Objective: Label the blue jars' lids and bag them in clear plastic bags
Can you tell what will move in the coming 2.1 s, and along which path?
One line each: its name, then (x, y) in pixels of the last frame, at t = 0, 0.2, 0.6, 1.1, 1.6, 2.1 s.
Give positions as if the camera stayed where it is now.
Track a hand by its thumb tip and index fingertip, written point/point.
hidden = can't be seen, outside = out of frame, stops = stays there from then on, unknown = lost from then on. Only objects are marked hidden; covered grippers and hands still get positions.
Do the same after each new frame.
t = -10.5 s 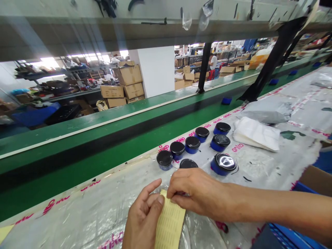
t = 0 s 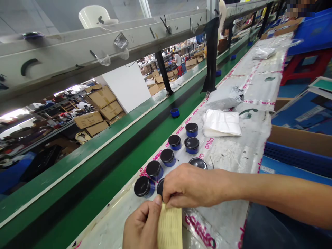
yellow label backing sheet: (170, 228) (170, 229) (169, 232) (169, 233) (171, 232) (173, 233)
right hand: (169, 205)/(167, 207) (169, 206)/(169, 207) (168, 207)/(170, 208) (170, 207)/(173, 210) (171, 206)/(173, 208) (173, 210)/(175, 211)

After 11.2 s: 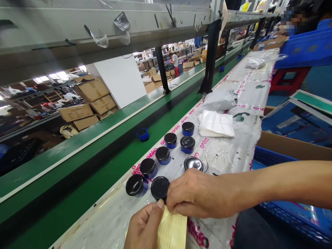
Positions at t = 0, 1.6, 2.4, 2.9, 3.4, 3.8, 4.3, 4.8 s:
yellow label backing sheet: (172, 230) (172, 228) (186, 224) (195, 221) hidden hidden hidden hidden
small clear sticker label: hidden (175, 207) (182, 195) (181, 198) (192, 117) (190, 117) (189, 119) hidden
right hand: (176, 212)/(171, 216) (183, 207)/(179, 211) (190, 193)/(189, 193) (188, 200)/(185, 198) (195, 117)/(196, 119) (196, 118)/(194, 120) (193, 120)/(193, 122) (192, 122)/(193, 123)

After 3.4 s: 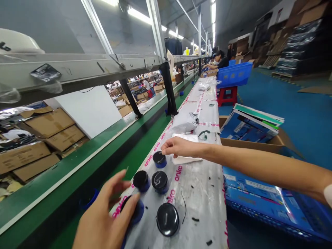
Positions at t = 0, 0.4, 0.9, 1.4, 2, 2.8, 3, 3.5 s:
small clear sticker label: (160, 153) (159, 151) (159, 152) hidden hidden hidden (146, 148) (140, 156)
left hand: (142, 180)/(129, 163) (160, 162)/(153, 142) (160, 161)/(153, 139) (161, 161)/(154, 139) (162, 160)/(154, 139) (150, 144)/(146, 145) (147, 148)/(145, 149) (141, 156)/(138, 161)
right hand: (163, 153)/(165, 154) (165, 151)/(164, 153) (163, 153)/(164, 155) (164, 154)/(165, 156) (164, 154)/(164, 156) (150, 139)/(149, 138) (147, 149)/(146, 148) (143, 154)/(142, 155)

